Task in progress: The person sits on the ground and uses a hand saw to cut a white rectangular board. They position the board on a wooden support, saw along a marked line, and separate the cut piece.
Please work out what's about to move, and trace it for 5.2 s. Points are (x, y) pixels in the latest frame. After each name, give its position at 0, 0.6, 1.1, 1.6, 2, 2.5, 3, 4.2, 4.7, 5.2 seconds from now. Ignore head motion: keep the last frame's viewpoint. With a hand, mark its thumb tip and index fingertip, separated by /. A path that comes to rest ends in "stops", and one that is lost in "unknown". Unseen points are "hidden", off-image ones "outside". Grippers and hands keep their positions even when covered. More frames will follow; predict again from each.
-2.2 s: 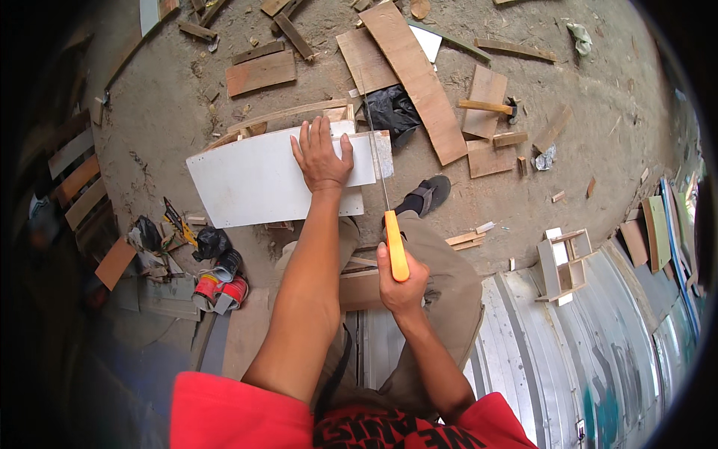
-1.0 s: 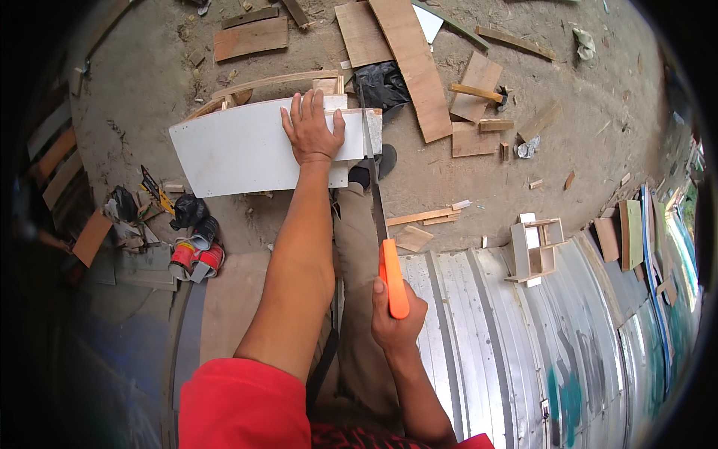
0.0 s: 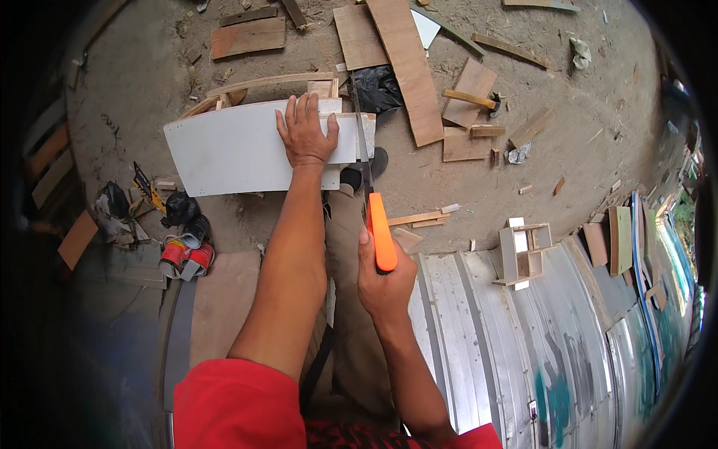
hand saw with orange handle: (369, 183) (369, 220) (367, 214) (368, 227) (369, 177) (369, 163) (371, 151) (367, 169) (370, 144) (368, 117)
right hand: (362, 238)/(365, 244) (357, 267)/(361, 275) (356, 256)/(357, 266) (357, 274)/(360, 282) (363, 223)/(365, 242) (358, 210)/(359, 225) (357, 199)/(358, 217) (356, 212)/(358, 230) (359, 185)/(361, 206) (362, 158)/(361, 179)

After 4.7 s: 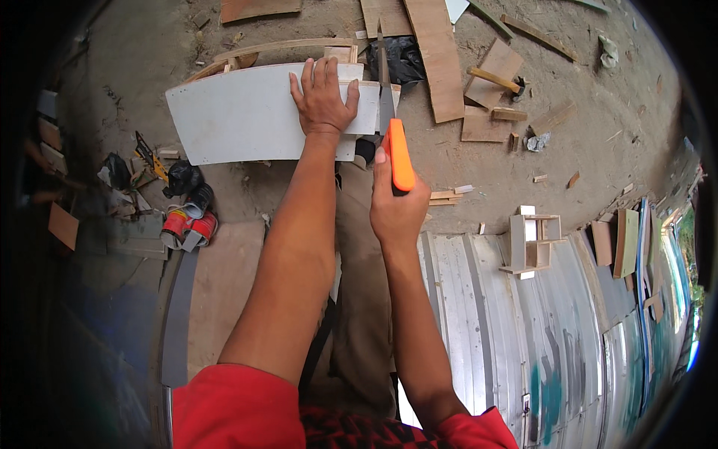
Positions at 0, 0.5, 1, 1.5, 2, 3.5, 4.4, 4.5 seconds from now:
hand saw with orange handle: (392, 116) (390, 86) (392, 90) (388, 143) (379, 181) (392, 152) (397, 103) (399, 103)
right hand: (379, 159)/(379, 182) (382, 131)/(379, 154) (380, 134)/(379, 156) (377, 198)/(376, 202) (366, 236)/(366, 240) (377, 197)/(375, 213) (385, 131)/(380, 132) (384, 133)/(379, 136)

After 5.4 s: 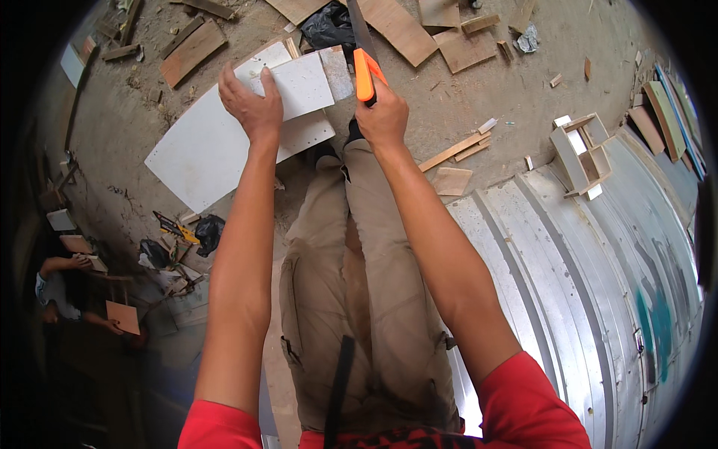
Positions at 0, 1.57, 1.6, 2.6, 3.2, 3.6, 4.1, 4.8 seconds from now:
hand saw with orange handle: (363, 52) (349, 46) stops
left hand: (270, 70)/(233, 65) (271, 105)/(262, 105) (270, 107)/(262, 107) (277, 109)/(269, 108) (279, 110)/(270, 109) (281, 108)/(275, 112) (283, 107)/(275, 119) (281, 102)/(271, 109)
right hand: (359, 91)/(366, 81) (333, 88)/(346, 75) (331, 88)/(344, 74) (331, 83)/(349, 77) (327, 88)/(351, 75) (331, 88)/(351, 65) (328, 88)/(352, 68) (329, 96)/(352, 55)

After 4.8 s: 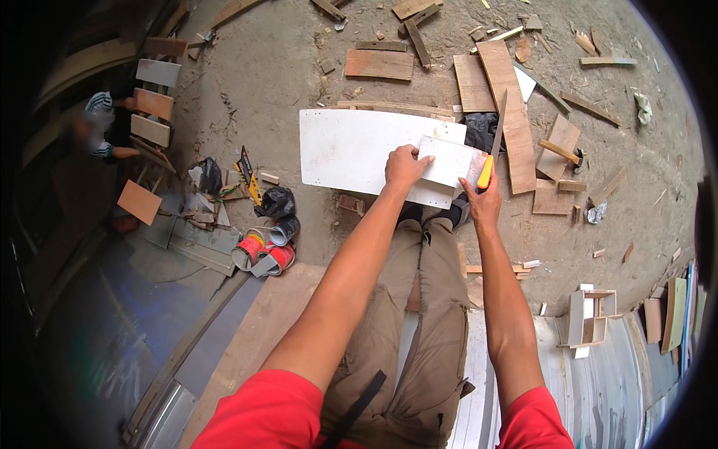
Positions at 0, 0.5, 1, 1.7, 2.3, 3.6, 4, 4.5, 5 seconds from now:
hand saw with orange handle: (494, 154) (494, 153) (493, 153) (503, 172) (484, 220) (481, 229) (486, 154) (486, 162) (473, 234)
left hand: (430, 159)/(416, 157) (431, 159)/(418, 159) (425, 161)/(408, 142) (452, 142)/(451, 121) stops
right hand: (463, 180)/(492, 163) (462, 180)/(492, 165) (458, 180)/(487, 168) (484, 201)/(494, 196) (462, 267)/(472, 257) (467, 263)/(467, 269) (471, 178)/(468, 191) (475, 188)/(471, 205) (463, 260)/(459, 275)

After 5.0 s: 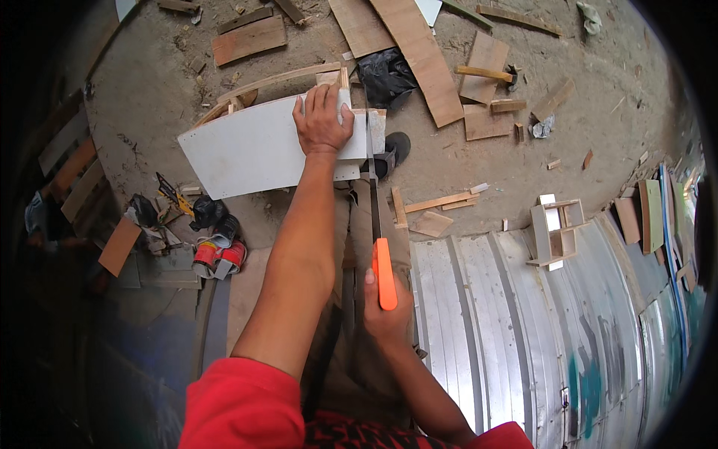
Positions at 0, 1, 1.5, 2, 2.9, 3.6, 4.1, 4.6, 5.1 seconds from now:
hand saw with orange handle: (377, 222) (375, 129) (378, 154) (380, 216) (377, 101) (378, 132) (362, 240) (390, 232) (385, 268)
right hand: (369, 257)/(372, 269) (362, 170)/(365, 182) (373, 193)/(373, 206) (372, 257)/(372, 260) (365, 128)/(369, 141) (371, 174)/(371, 185) (356, 288)/(360, 297) (383, 274)/(385, 281) (375, 310)/(378, 309)

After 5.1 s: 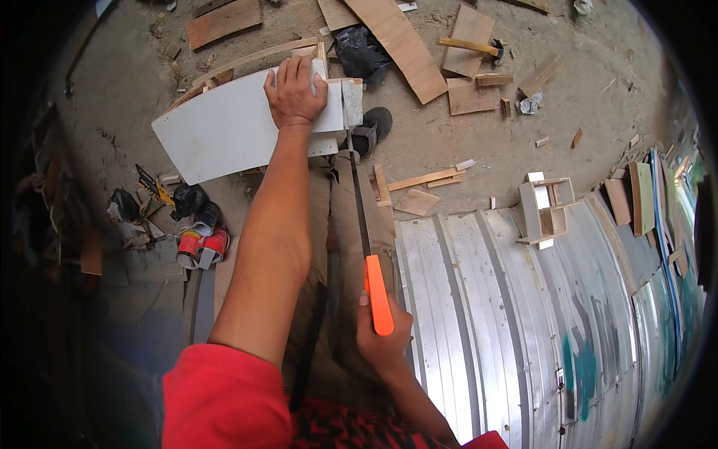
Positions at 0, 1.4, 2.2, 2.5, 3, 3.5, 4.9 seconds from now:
hand saw with orange handle: (368, 242) (357, 123) (353, 102) (355, 103) (423, 118) (379, 84) (374, 109)
left hand: (318, 77)/(310, 56) (327, 84)/(313, 57) (324, 84)/(310, 56) (323, 79)/(310, 54) (325, 75)/(309, 52) (297, 74)/(282, 59) (307, 73)/(291, 54)
right hand: (360, 289)/(363, 287) (346, 158)/(348, 167) (342, 140)/(342, 146) (343, 142)/(343, 151) (378, 156)/(386, 160) (337, 116)/(362, 116) (343, 151)/(359, 146)

